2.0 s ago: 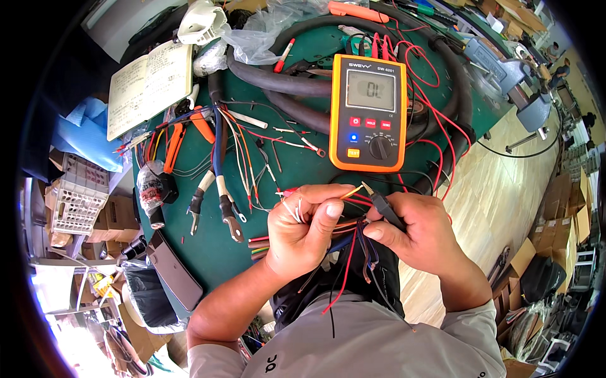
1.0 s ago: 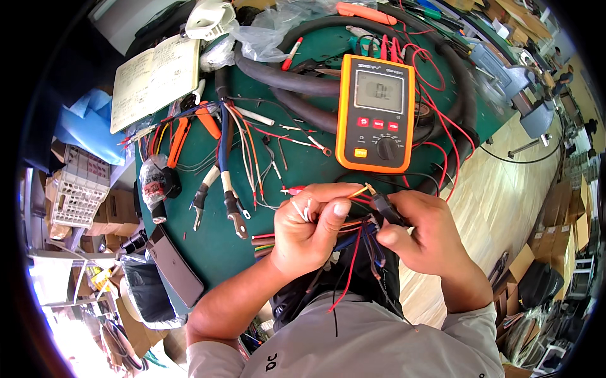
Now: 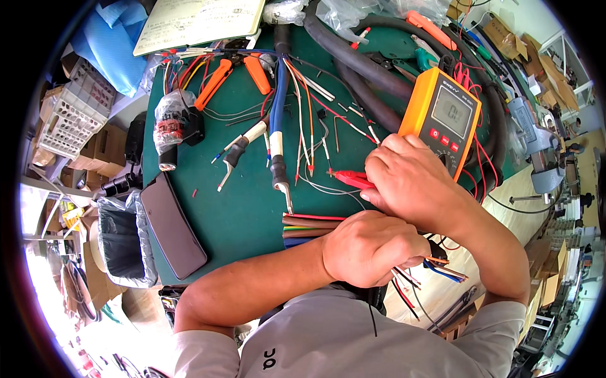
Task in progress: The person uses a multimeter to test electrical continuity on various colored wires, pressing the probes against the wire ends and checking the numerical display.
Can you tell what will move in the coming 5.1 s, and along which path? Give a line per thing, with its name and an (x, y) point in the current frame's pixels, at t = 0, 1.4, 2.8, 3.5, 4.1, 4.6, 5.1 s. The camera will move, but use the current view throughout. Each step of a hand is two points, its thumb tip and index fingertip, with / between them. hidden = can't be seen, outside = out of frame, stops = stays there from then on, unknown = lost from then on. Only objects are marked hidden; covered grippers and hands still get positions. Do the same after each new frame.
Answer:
black test clip probe: (437, 253) (439, 253) (425, 250) (419, 241) (424, 240) stops
red test clip probe: (354, 179) (330, 176) (339, 184) stops
bunch of thin colored wires: (413, 265) (419, 261) (394, 244) (391, 231) (395, 231) stops
left hand: (412, 258)/(420, 249) (412, 252)/(423, 243) (402, 247)/(397, 229) (396, 231)/(389, 215) (400, 235)/(391, 216) (410, 232)/(403, 214) (404, 231)/(396, 214)
right hand: (368, 191)/(383, 178) (351, 185)/(362, 177) (440, 191)/(442, 172) (424, 200)/(425, 175) (432, 191)/(421, 164) stops

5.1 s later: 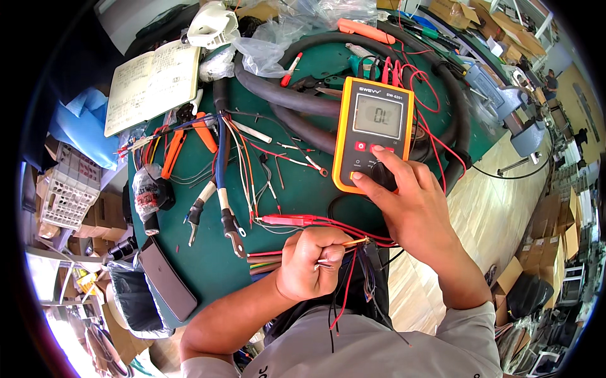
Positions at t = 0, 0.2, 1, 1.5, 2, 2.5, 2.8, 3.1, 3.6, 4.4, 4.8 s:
black test clip probe: (371, 253) (368, 246) (366, 241) stops
bunch of thin colored wires: (339, 251) (336, 242) (334, 237) stops
left hand: (343, 252)/(337, 236) (336, 241)/(334, 230) (333, 236)/(332, 228) (335, 233)/(335, 225) (335, 235)/(335, 227) (335, 239)/(332, 228) (335, 237)/(333, 227) stops
right hand: (389, 200)/(364, 179) (387, 202)/(365, 180) (376, 236)/(380, 206) (359, 260)/(367, 215) (360, 261)/(368, 215) (356, 263)/(363, 216) (355, 263)/(362, 217) (355, 264)/(361, 220) (352, 263)/(358, 221) stops

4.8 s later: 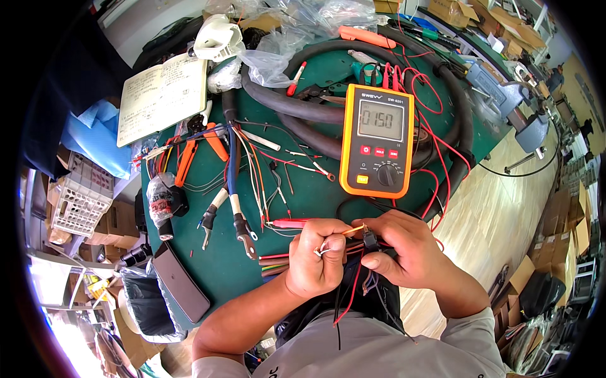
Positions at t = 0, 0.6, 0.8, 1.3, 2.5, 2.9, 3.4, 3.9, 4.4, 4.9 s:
black test clip probe: (370, 241) (370, 240) (370, 240) (370, 241) (450, 237) (449, 265) (431, 280) (421, 296) (467, 253) (445, 201)
bunch of thin colored wires: (341, 238) (341, 238) (340, 238) (340, 238) (313, 234) (322, 221) (320, 214) (320, 209) (352, 228) (355, 216)
left hand: (340, 236)/(338, 229) (340, 236)/(340, 229) (341, 236)/(341, 228) (342, 235)/(340, 228) (326, 226)/(339, 207) (331, 214)/(348, 209) (331, 209)/(348, 205) (317, 212)/(346, 212) (356, 236)/(370, 204) (355, 229)/(361, 220)
right hand: (357, 266)/(362, 225) (357, 266)/(362, 225) (358, 265)/(363, 226) (358, 265)/(365, 227) (426, 244)/(438, 236) (433, 278)/(439, 269) (423, 288)/(424, 284) (414, 303)/(415, 298) (485, 259)/(453, 234) (426, 215)/(426, 192)

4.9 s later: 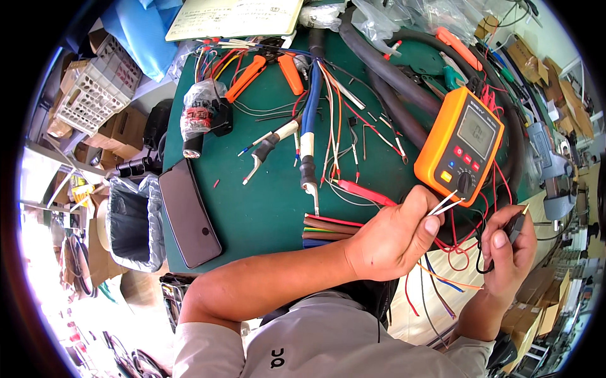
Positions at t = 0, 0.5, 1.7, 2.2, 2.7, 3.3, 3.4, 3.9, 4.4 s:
black test clip probe: (513, 228) (492, 204) (477, 207) (479, 213) (487, 209) (486, 200) (485, 200) (485, 213) (481, 214)
left hand: (438, 221)/(437, 214) (439, 223)/(440, 217) (428, 217)/(428, 214) (432, 223)/(424, 214) (438, 218)/(433, 211) (437, 213)/(431, 208) (438, 213)/(430, 208) (436, 216)/(427, 213) (432, 215)/(423, 212)
right hand: (500, 233)/(496, 213) (491, 212)/(475, 184) (450, 207)/(455, 206) (451, 209)/(457, 209) (461, 207)/(468, 207) (463, 199)/(466, 198) (464, 199)/(466, 198) (465, 212)/(464, 206) (462, 212)/(460, 208)

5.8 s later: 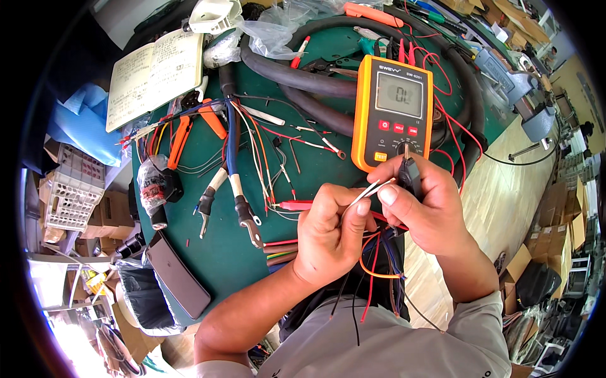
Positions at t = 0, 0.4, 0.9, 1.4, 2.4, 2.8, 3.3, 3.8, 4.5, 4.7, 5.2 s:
black test clip probe: (408, 177) (421, 186) (436, 201) (446, 184) (429, 186) (420, 187) (417, 182) (414, 174) (391, 194) (392, 194) (410, 238)
bunch of thin colored wires: (365, 195) (378, 197) (380, 205) (398, 198) (369, 193) (356, 193) (358, 192) (364, 207) (366, 212) (368, 212) (390, 243)
left hand: (366, 204)/(357, 204) (375, 206)/(367, 205) (381, 212)/(373, 207) (393, 212)/(384, 206) (370, 201)/(362, 202) (356, 200)/(350, 200) (357, 200)/(352, 202) (358, 206)/(362, 222) (358, 207)/(358, 230) (359, 207)/(357, 232) (388, 253)/(376, 255)
right hand: (384, 190)/(381, 187) (393, 190)/(392, 189) (418, 203)/(414, 186) (428, 187)/(424, 177) (409, 187)/(405, 176) (397, 192)/(391, 179) (390, 191)/(383, 174) (423, 174)/(391, 167) (392, 197)/(378, 182) (392, 193)/(378, 183) (376, 191)/(362, 177)

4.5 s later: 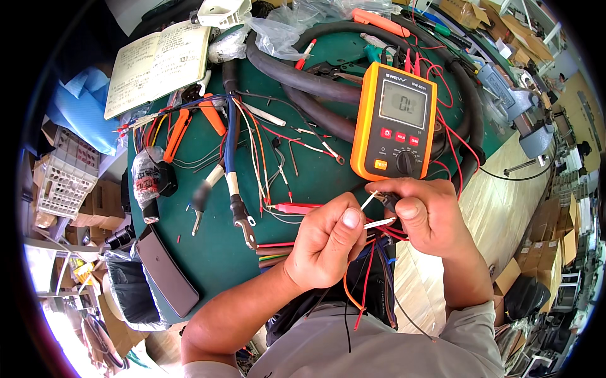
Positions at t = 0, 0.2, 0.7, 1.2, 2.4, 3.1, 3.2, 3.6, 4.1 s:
black test clip probe: (390, 202) (391, 202) (406, 246) (407, 256) (406, 248) (410, 246) (410, 246) (407, 244) (398, 241)
red test clip probe: (296, 208) (296, 208) (296, 208) (297, 209) (312, 201) (309, 200) (307, 201) (304, 202) (303, 211)
bunch of thin colored wires: (365, 218) (366, 219) (387, 250) (397, 263) (396, 255) (400, 252) (400, 252) (398, 251) (384, 246)
left hand: (357, 213)/(354, 236) (358, 212)/(354, 237) (384, 260)/(372, 262) (390, 271)/(377, 266) (388, 260)/(379, 258) (392, 261)/(379, 258) (392, 260)/(378, 257) (392, 261)/(376, 257) (380, 247)/(372, 253)
right hand: (391, 205)/(378, 189) (392, 201)/(378, 190) (376, 198)/(362, 184) (316, 209)/(333, 199) (327, 210)/(333, 191) (324, 203)/(326, 191) (322, 202)/(324, 191) (315, 200)/(321, 191) (375, 147)/(369, 146)

